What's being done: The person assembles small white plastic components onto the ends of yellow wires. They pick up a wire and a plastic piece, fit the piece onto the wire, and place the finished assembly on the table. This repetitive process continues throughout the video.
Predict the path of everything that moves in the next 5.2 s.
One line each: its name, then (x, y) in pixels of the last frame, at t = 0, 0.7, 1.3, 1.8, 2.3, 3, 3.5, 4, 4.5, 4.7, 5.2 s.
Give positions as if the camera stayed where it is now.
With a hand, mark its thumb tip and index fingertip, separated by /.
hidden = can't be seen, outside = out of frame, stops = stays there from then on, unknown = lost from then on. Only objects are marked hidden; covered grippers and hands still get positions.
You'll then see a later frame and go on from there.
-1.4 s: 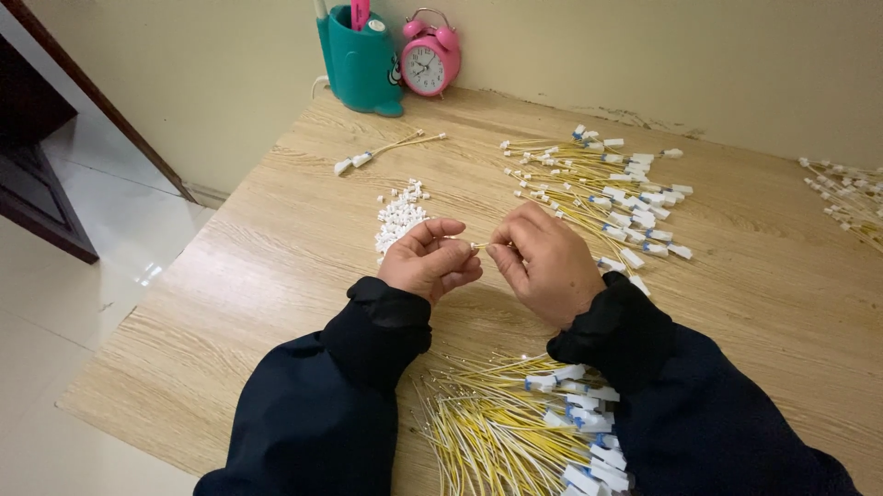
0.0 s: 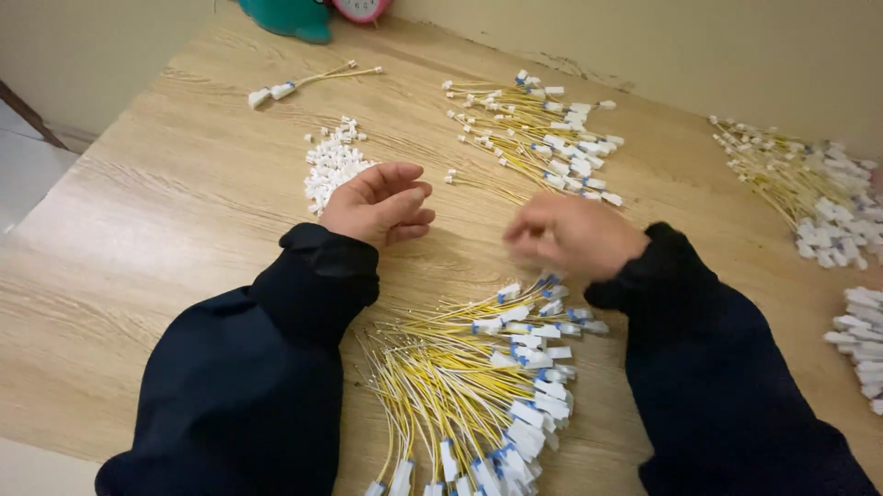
yellow wire with blue and white connector: hidden (493, 186) (481, 182) (479, 183) (463, 194) (444, 195) (439, 203) (439, 195) stops
left hand: (422, 197)/(416, 173) (399, 157)/(426, 179) (416, 175)/(419, 181) (407, 169)/(411, 183) (408, 170)/(407, 179) (355, 163)/(355, 152) (390, 213)/(386, 207) (399, 173)/(404, 161) (403, 172)/(412, 171) stops
right hand: (514, 252)/(511, 239) (559, 189)/(553, 183) (542, 194)/(539, 191) (539, 197)/(535, 193) (517, 203)/(510, 197) (444, 186)/(445, 197) (441, 197)/(444, 210) (439, 198)/(438, 191) (443, 198)/(446, 194) (445, 194)/(446, 191) (450, 192)/(447, 194)

